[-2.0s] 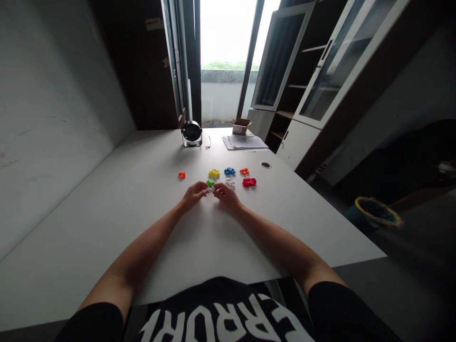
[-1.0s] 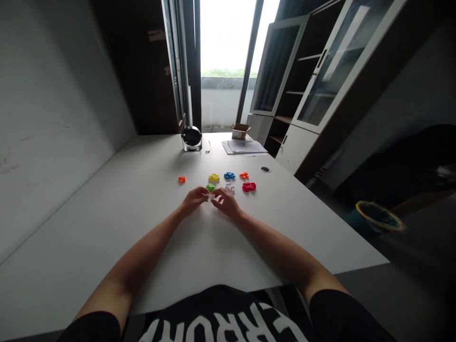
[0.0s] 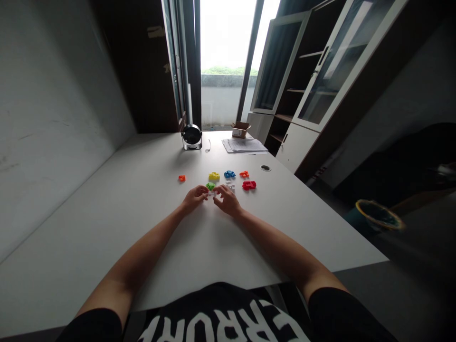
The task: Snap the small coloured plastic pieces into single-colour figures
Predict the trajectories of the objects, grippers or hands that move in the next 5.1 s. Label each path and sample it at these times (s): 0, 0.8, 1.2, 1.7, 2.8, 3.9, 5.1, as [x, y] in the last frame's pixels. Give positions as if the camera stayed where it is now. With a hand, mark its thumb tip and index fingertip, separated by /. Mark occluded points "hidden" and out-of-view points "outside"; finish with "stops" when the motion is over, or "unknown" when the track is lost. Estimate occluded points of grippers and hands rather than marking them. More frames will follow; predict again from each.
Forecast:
small white plastic piece: [212, 194] [230, 187] [231, 186] [231, 187] hidden hidden hidden
small orange plastic piece: [182, 179] [182, 179] [182, 179] [182, 179] [184, 179] [194, 189] [206, 194]
small orange plastic piece: [181, 177] [181, 177] [181, 177] [181, 177] hidden [190, 187] hidden
left hand: [209, 195]/[209, 192] [208, 196]/[209, 193] [208, 196]/[209, 194] [208, 196]/[210, 194] [189, 185]/[190, 183] [192, 192]/[194, 185] [204, 192]/[205, 195]
right hand: [215, 198]/[213, 193] [232, 186]/[233, 182] [232, 186]/[233, 184] [233, 185]/[233, 182] [214, 200]/[212, 202] [208, 199]/[206, 199] [209, 198]/[209, 195]

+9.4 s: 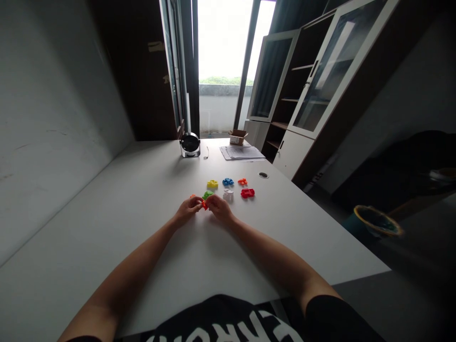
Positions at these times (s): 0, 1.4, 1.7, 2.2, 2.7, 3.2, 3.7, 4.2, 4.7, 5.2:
small orange plastic piece: [204, 204] [203, 203] [203, 203] [203, 204] [203, 203] [203, 203] [203, 202] [203, 203] [202, 204] [241, 179]
right hand: [207, 204]/[207, 203] [206, 204]/[207, 202] [205, 205]/[206, 202] [205, 205]/[206, 202] [206, 204]/[207, 202] [206, 205]/[207, 203] [206, 205]/[207, 204] [204, 206]/[204, 203] [203, 209]/[202, 205] [240, 179]/[242, 178]

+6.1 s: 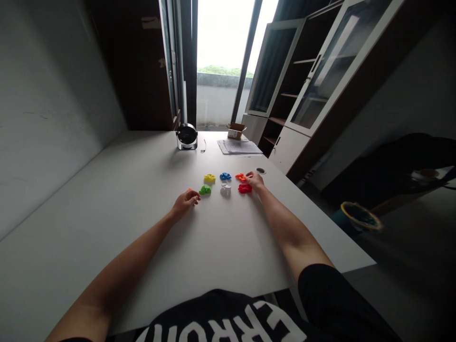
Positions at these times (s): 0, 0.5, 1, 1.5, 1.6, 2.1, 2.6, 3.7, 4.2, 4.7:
small orange plastic piece: hidden hidden [188, 191] [192, 196] [191, 196] [203, 198] stops
left hand: [199, 198]/[200, 197] [195, 196]/[197, 197] [189, 195]/[191, 190] [192, 197]/[191, 195] [192, 198]/[192, 196] [202, 201]/[205, 200] [203, 202]/[207, 200] [204, 200]/[204, 199] stops
right hand: [246, 180]/[247, 178] [248, 180]/[248, 177] [248, 177]/[248, 176] [214, 198]/[211, 197] [210, 201]/[208, 201] [206, 199]/[207, 203] [208, 199]/[207, 202] [208, 200]/[209, 198] [207, 202]/[208, 205] [204, 207]/[203, 208]

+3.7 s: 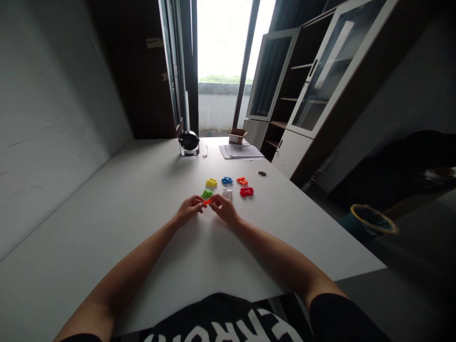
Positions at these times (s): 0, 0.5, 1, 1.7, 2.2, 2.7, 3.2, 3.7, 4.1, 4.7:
small orange plastic piece: [207, 203] [204, 208] [205, 206] [207, 202] [209, 203] [239, 178] [243, 181] [239, 180] hidden hidden
left hand: [205, 204]/[205, 203] [203, 206]/[203, 204] [202, 203]/[202, 203] [204, 204]/[202, 205] [205, 205]/[203, 204] [204, 206]/[205, 205] [205, 206]/[206, 206] [205, 208]/[207, 209] [201, 218]/[204, 216] [202, 223]/[204, 209]
right hand: [210, 204]/[210, 202] [208, 205]/[209, 208] [206, 211]/[205, 212] [210, 205]/[210, 203] [211, 204]/[208, 202] [240, 178]/[238, 177] [247, 179]/[246, 179] [238, 180]/[235, 182] [218, 215]/[216, 216] [213, 224]/[208, 213]

